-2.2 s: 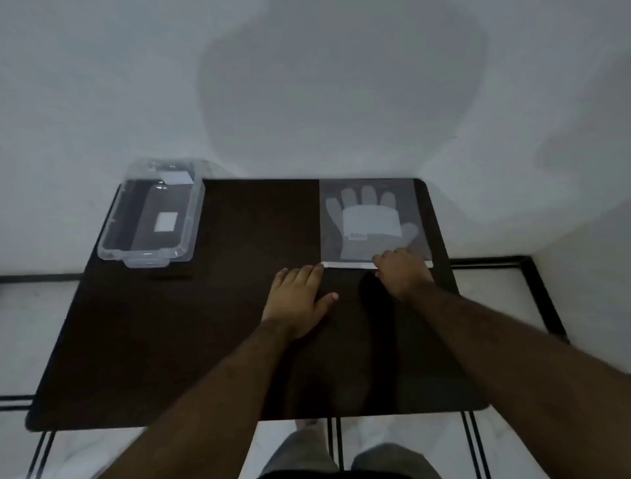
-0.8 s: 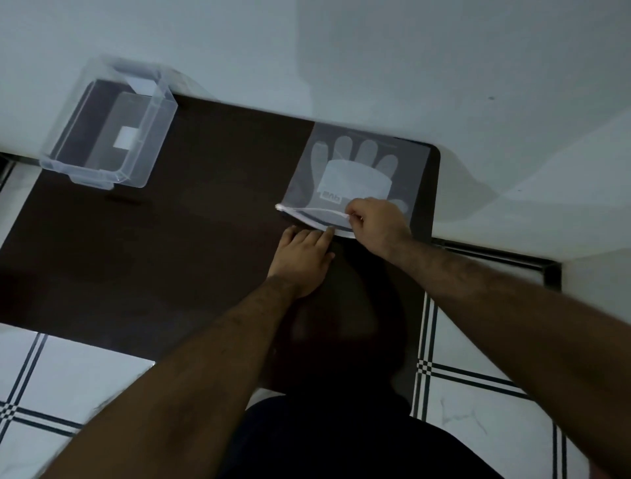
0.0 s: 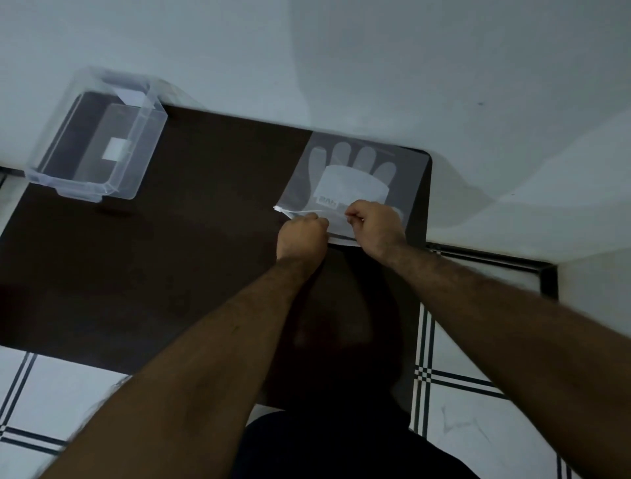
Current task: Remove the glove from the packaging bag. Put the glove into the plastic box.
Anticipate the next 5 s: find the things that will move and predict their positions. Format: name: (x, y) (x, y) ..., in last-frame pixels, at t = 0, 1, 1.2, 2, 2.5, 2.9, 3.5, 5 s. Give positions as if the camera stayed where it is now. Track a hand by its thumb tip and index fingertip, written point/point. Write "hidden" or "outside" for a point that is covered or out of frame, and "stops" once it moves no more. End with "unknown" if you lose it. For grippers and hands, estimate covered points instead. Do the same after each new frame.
clear plastic glove: (349, 188) (348, 185) (344, 188) (332, 237) (312, 297) (296, 316) (298, 312) (291, 321)
translucent zip packaging bag: (353, 188) (352, 187) (350, 189) (348, 192) (342, 188) (337, 194) stops
left hand: (323, 231)/(320, 232) (331, 236)/(331, 229) (332, 237)/(332, 227) (320, 284)/(321, 274) (289, 351)/(290, 342) (274, 376)/(275, 362) (244, 393)/(253, 344) (214, 351)/(221, 342)
right hand: (352, 217)/(348, 214) (352, 213)/(350, 211) (347, 207)/(347, 205) (341, 207)/(350, 186) (322, 225)/(329, 200) (304, 294)/(309, 269) (284, 361)/(291, 322) (261, 348)/(261, 349)

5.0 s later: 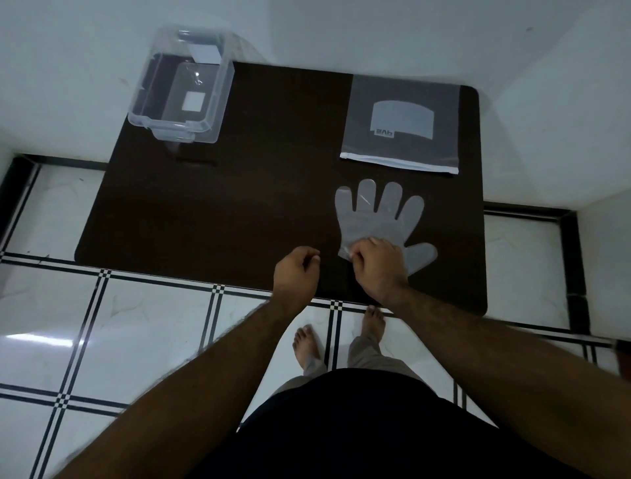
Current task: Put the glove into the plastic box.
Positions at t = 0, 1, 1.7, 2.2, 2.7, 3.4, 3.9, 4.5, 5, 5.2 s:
clear plastic glove: (378, 228) (378, 224) (384, 227) (394, 232) (405, 228) (433, 228) (467, 207) (420, 123) (320, 97) (273, 80)
clear plastic glove: hidden hidden (359, 236) (361, 227) (361, 231) (371, 232) (370, 250) stops
left hand: (313, 258)/(316, 253) (342, 257)/(342, 254) (344, 248)/(339, 231) (366, 272)/(375, 239) (376, 276)/(393, 249) (384, 280)/(400, 265) (435, 179)/(462, 109) (392, 85)/(404, 73) (288, 47)/(290, 51) (218, 27)/(222, 47)
right hand: (352, 255)/(352, 256) (368, 250)/(369, 252) (400, 242)/(399, 240) (409, 242)/(407, 242) (416, 243)/(419, 243) (450, 232)/(453, 233) (481, 168)/(475, 172) (454, 110)/(454, 117) (362, 49)/(364, 44) (303, 26)/(302, 23)

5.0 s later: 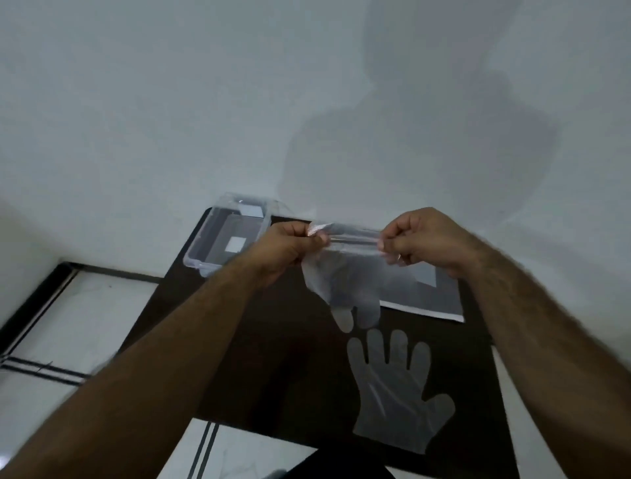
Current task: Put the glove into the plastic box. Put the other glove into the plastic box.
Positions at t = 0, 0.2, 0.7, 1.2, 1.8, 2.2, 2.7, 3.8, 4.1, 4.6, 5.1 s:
clear plastic glove: (347, 272) (310, 254) (239, 204) (218, 159) (229, 192) (236, 221) (235, 233) (237, 235) stops
left hand: (326, 241)/(327, 241) (277, 222)/(275, 230) (212, 176)/(213, 177) (190, 146)/(195, 152) (205, 207)/(212, 213) (212, 235)/(218, 235) (212, 254)/(221, 250) (216, 257)/(216, 261) (214, 254)/(210, 256) (210, 253)/(209, 264) (292, 365)/(301, 361)
right hand: (380, 249)/(382, 245) (337, 227)/(336, 225) (263, 173)/(260, 171) (232, 152)/(231, 151) (233, 220)/(240, 227) (230, 249)/(239, 253) (230, 265)/(241, 265) (238, 260)/(240, 251) (244, 261)/(247, 250) (236, 250)/(235, 251) (333, 369)/(331, 360)

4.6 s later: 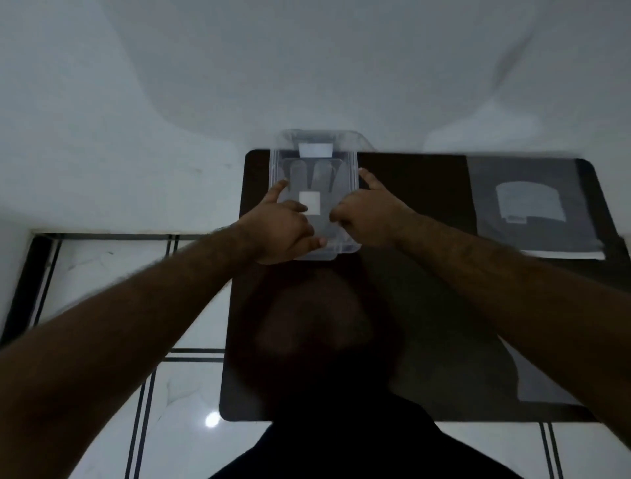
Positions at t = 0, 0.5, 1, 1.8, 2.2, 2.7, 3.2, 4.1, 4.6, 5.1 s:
clear plastic glove: (540, 380) (540, 380) (540, 380) (569, 376) (581, 390) (477, 319) (339, 217) (300, 103) (311, 148) (314, 176)
left hand: (321, 239)/(301, 244) (476, 367)/(471, 353) (544, 445)/(539, 387) (535, 424)/(535, 410) (555, 393)/(557, 376) (424, 296)/(432, 287) (287, 170)/(289, 174) (266, 107)/(267, 113) (279, 179)/(281, 178) (284, 205)/(282, 209)
right hand: (343, 224)/(335, 222) (520, 360)/(505, 345) (586, 456)/(572, 394) (607, 429)/(593, 423) outside/(627, 395) (514, 289)/(507, 286) (367, 168)/(359, 164) (336, 121)/(328, 117) (336, 182)/(335, 184) (337, 214)/(334, 215)

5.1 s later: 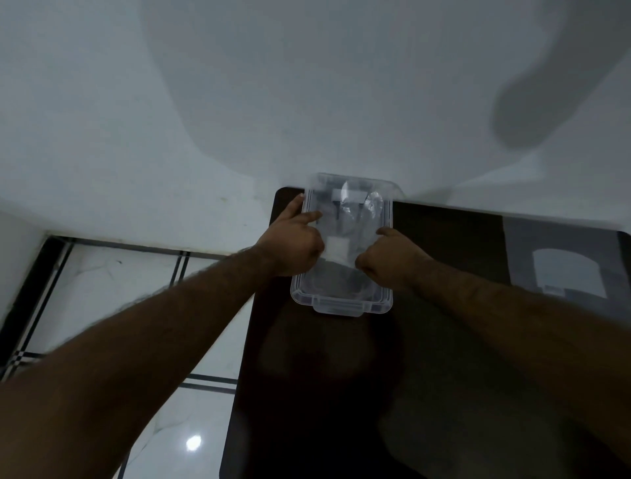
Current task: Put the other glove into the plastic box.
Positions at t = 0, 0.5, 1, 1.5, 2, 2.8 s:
clear plastic glove: (347, 227) (344, 242) (345, 245) (344, 247) (343, 247) (353, 255)
left hand: (313, 253)/(310, 256) (315, 260)/(310, 261) (319, 271)/(314, 268) (330, 284)/(316, 275) (325, 275)/(317, 268) (350, 241)/(335, 240)
right hand: (366, 268)/(363, 267) (362, 284)/(358, 279) (360, 289)/(356, 283) (361, 294)/(360, 284) (354, 276)/(352, 269) (380, 240)/(375, 233)

